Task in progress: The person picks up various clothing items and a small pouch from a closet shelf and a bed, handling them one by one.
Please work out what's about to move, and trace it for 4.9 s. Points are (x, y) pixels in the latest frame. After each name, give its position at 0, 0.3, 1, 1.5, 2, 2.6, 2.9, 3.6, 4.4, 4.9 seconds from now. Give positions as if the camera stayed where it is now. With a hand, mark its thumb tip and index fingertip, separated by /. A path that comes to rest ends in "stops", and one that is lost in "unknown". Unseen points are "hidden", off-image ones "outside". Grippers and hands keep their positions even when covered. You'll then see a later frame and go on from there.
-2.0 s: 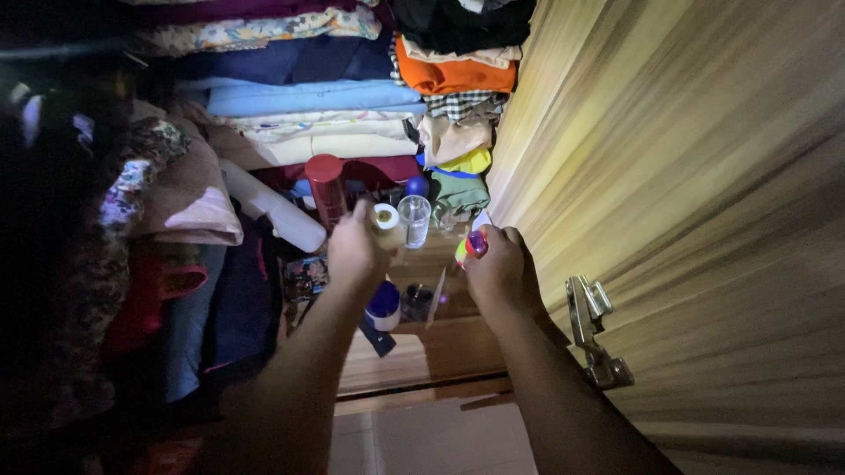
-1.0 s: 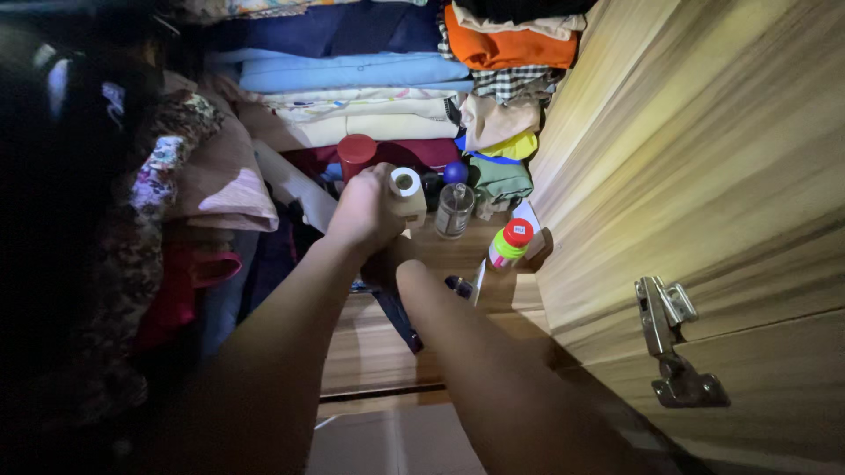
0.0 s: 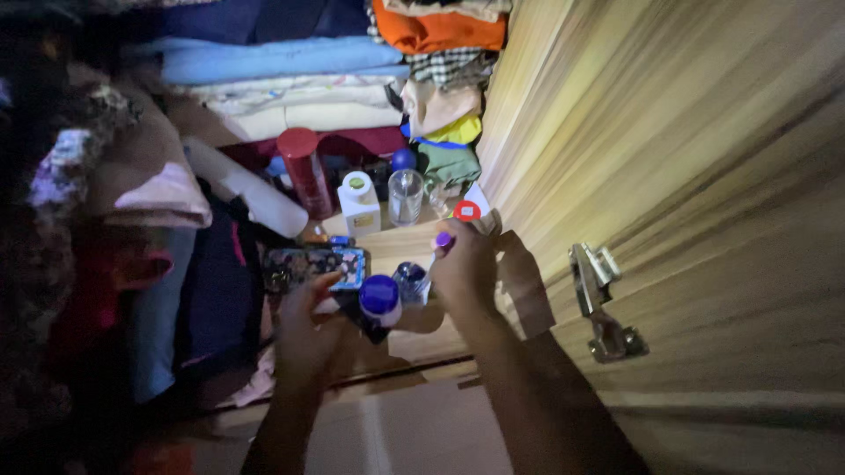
white jar with blue lid: (380, 301) (380, 296) (384, 239) stops
small dark blue glass bottle: (411, 282) (410, 277) (412, 238) (415, 231) stops
slim vial with purple cap: (444, 241) (440, 254) (429, 237) (449, 277) (445, 286) (452, 290) (367, 318) (313, 212) hidden hidden
floral phone case: (314, 269) (314, 269) (314, 269) (314, 269) (324, 285) (298, 395) (291, 394) (313, 366) stops
white paper card: (418, 270) (418, 270) (418, 270) (414, 282) (408, 281) (391, 303) (309, 338) hidden hidden hidden
left hand: (347, 306)/(333, 272) (394, 320)/(367, 271) (363, 253)/(360, 242) (320, 280)/(305, 246) (339, 307)/(333, 264) (296, 342)/(344, 319) (322, 309)/(342, 307) (330, 318)/(338, 338) (314, 314)/(323, 324) (316, 315)/(330, 334)
right hand: (439, 240)/(444, 226) (419, 264)/(432, 233) (417, 255)/(431, 235) (430, 273)/(441, 251) (429, 274)/(439, 251) (413, 297)/(423, 288) (347, 333)/(346, 336) (316, 231)/(329, 208) (317, 211)/(320, 209) (317, 218)/(311, 215)

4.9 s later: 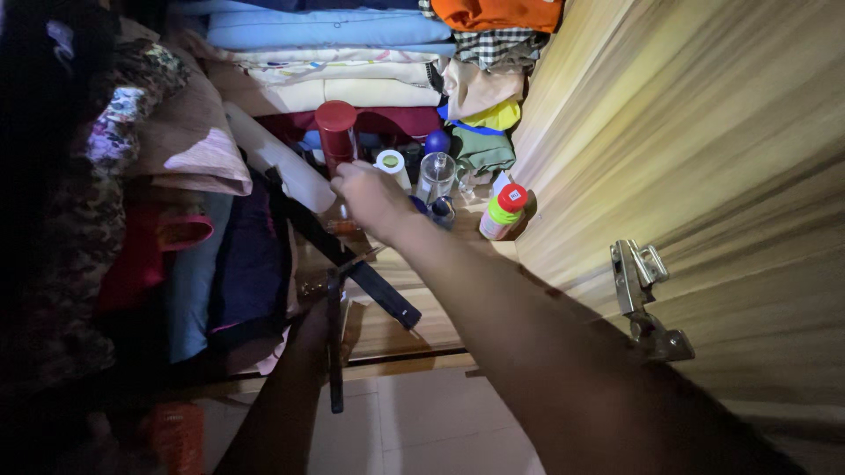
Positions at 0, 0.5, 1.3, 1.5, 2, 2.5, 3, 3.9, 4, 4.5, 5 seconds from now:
green bottle with red cap: (503, 211) (503, 211) (503, 211) (503, 211) (503, 211) (503, 211) (503, 211) (503, 211) (503, 211) (479, 209) (463, 201)
floral phone case: (334, 340) (338, 346) (341, 342) (340, 342) (340, 341) (339, 358) (320, 315) (340, 275) (346, 282) (341, 328) (361, 325)
white paper card: hidden hidden hidden hidden hidden hidden hidden hidden (318, 289) (313, 318) (334, 312)
left hand: (335, 293)/(348, 313) (336, 309)/(352, 319) (339, 296)/(346, 318) (339, 300)/(345, 321) (337, 295)/(349, 320) (336, 306)/(353, 315) (311, 274)/(328, 289) (340, 290)/(316, 280) (339, 298)/(315, 293) (334, 323)/(322, 322) (358, 316)/(348, 302)
right hand: (343, 197)/(338, 193) (332, 228)/(328, 221) (362, 202)/(350, 193) (360, 202)/(353, 192) (355, 261)/(353, 259) (318, 266)/(335, 237) (337, 250)/(336, 251) (505, 236)/(549, 196) (488, 232)/(533, 187) (475, 218)/(492, 184) (439, 239)/(497, 173)

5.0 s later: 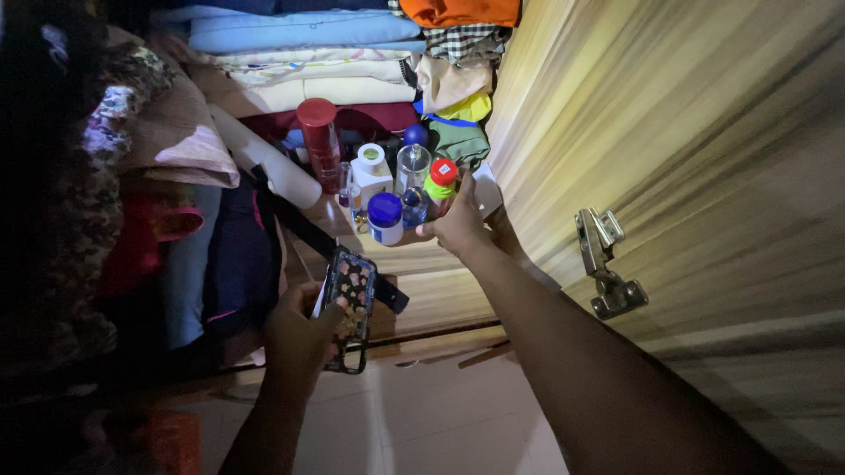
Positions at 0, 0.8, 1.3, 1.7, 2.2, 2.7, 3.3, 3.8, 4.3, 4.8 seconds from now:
green bottle with red cap: (440, 186) (413, 187) stops
floral phone case: (347, 307) (364, 238) (358, 248) (327, 300) (324, 339) (317, 348) (310, 254) (301, 257) (304, 271) (304, 271)
white paper card: (486, 189) (486, 189) (486, 189) (479, 186) (383, 232) (294, 228) hidden hidden hidden hidden
left hand: (344, 299)/(334, 288) (356, 239)/(347, 219) (348, 249)/(341, 229) (321, 307)/(314, 290) (313, 338)/(298, 325) (302, 346)/(296, 352) (292, 327)/(290, 316) (304, 394)/(310, 387) (226, 376)/(283, 348) unknown
right hand: (420, 225)/(471, 159) (405, 224)/(413, 205) (443, 226)/(467, 183) (462, 226)/(485, 209) (412, 262)/(434, 238) (352, 258)/(355, 250) (315, 253)/(315, 247) (324, 242)/(326, 231) (389, 283)/(380, 314) outside

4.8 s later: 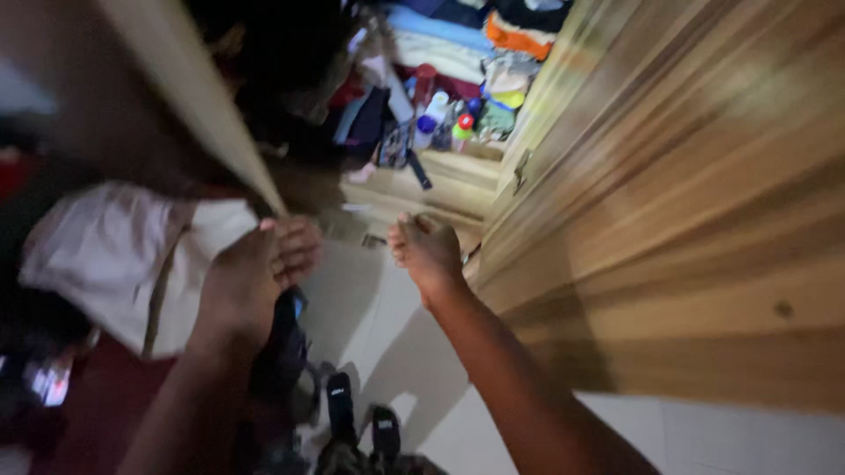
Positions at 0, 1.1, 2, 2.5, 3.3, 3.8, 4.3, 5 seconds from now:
left hand: (265, 227)/(302, 229) outside unknown
right hand: (403, 215)/(396, 234) outside unknown

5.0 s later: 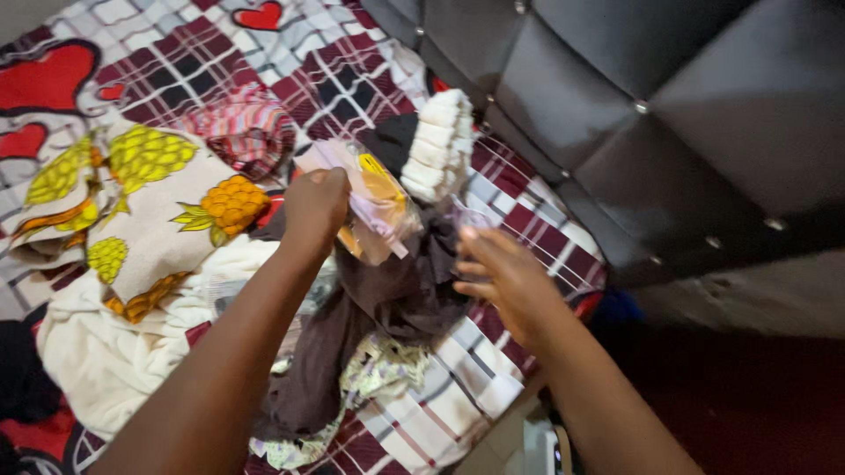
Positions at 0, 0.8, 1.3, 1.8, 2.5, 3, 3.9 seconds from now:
clear pouch with pink zipper: (363, 201) outside outside outside outside outside outside
left hand: (336, 173)/(344, 196) (595, 471)/outside outside outside outside outside outside
right hand: (473, 233)/(460, 242) outside/(594, 469) outside outside outside outside outside

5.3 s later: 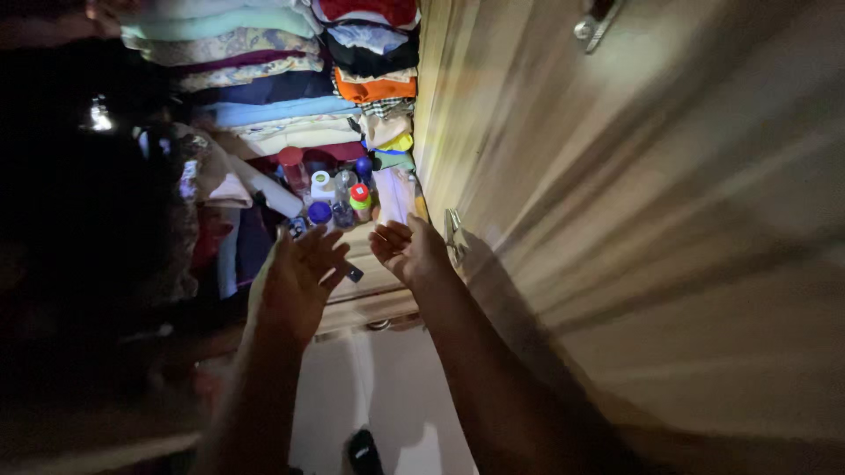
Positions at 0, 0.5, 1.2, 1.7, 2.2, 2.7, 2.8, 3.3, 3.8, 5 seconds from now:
left hand: (283, 230)/(325, 227) (305, 414)/(335, 396) outside outside outside unknown
right hand: (412, 214)/(391, 221) (430, 339)/(425, 346) outside outside outside unknown

